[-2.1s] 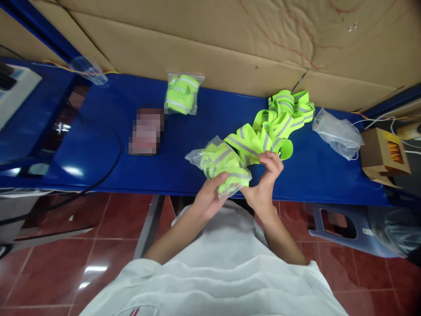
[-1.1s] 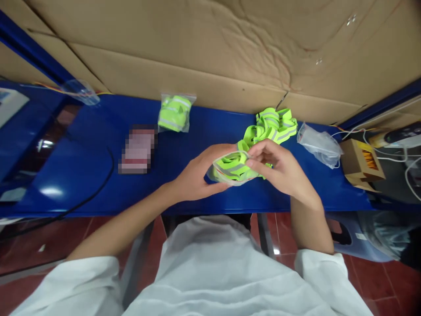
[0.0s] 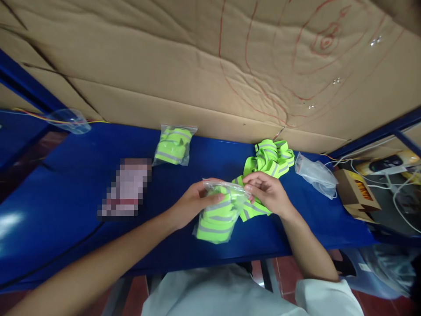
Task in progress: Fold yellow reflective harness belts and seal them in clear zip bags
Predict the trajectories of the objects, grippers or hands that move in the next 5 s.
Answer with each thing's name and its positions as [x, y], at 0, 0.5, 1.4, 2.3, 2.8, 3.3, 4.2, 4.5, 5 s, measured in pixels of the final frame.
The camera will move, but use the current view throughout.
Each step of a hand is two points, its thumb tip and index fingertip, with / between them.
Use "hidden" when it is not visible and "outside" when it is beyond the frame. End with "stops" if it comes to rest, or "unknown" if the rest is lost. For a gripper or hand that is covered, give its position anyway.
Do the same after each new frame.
clear zip bag with folded yellow belt: [218, 213] [211, 212] [210, 211] [210, 210] [209, 218] [207, 222] [210, 221] stops
left hand: [228, 197]/[227, 187] [226, 186]/[224, 184] [221, 184]/[221, 183] [221, 187]/[221, 185] [222, 189]/[222, 186] [225, 191]/[223, 188] [223, 186]/[222, 187] stops
right hand: [244, 188]/[243, 184] [241, 192]/[248, 195] [238, 191]/[241, 194] [237, 192]/[238, 193] [233, 188]/[235, 190] [231, 192]/[233, 192] [234, 191]/[233, 192] [236, 191]/[235, 191] [232, 197]/[233, 195]

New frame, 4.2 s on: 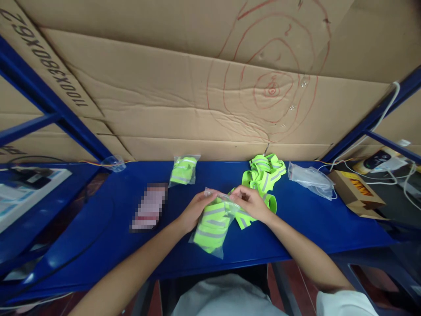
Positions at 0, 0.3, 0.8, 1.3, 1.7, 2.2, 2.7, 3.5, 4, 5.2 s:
clear zip bag with folded yellow belt: [214, 225] [214, 225] [215, 225] [214, 225] [215, 222] [215, 224] [217, 226] [220, 226] [218, 205] [205, 179]
left hand: [220, 194]/[223, 197] [220, 194]/[222, 198] [220, 194]/[224, 197] [220, 193]/[223, 197] [217, 190]/[224, 194] [223, 199]/[224, 197] [221, 195]/[222, 199] [218, 192]/[226, 195] [212, 191]/[204, 173] [194, 228]/[201, 213]
right hand: [230, 197]/[232, 200] [230, 196]/[233, 199] [228, 201]/[232, 202] [228, 200]/[231, 201] [229, 199]/[231, 200] [228, 201]/[231, 201] [228, 201]/[231, 203] [228, 200]/[230, 202] [234, 188]/[238, 193] [277, 179]/[275, 178]

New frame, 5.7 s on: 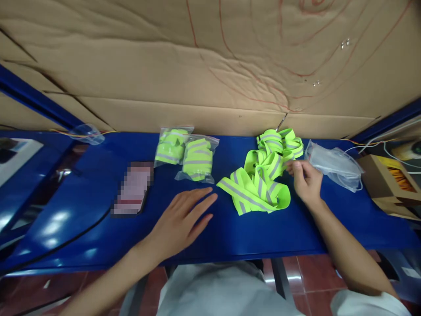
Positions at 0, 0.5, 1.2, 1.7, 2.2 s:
yellow reflective harness belt with black buckle: [255, 192] [247, 213] [214, 224] [224, 215] [225, 216]
left hand: [207, 212]/[216, 197] [243, 228]/[249, 225] [186, 253]/[197, 247] [228, 200]/[231, 189] [235, 201]/[246, 194]
right hand: [294, 164]/[287, 166] [277, 172]/[274, 164] [256, 198]/[253, 192] [254, 179]/[251, 180] [248, 192]/[257, 196]

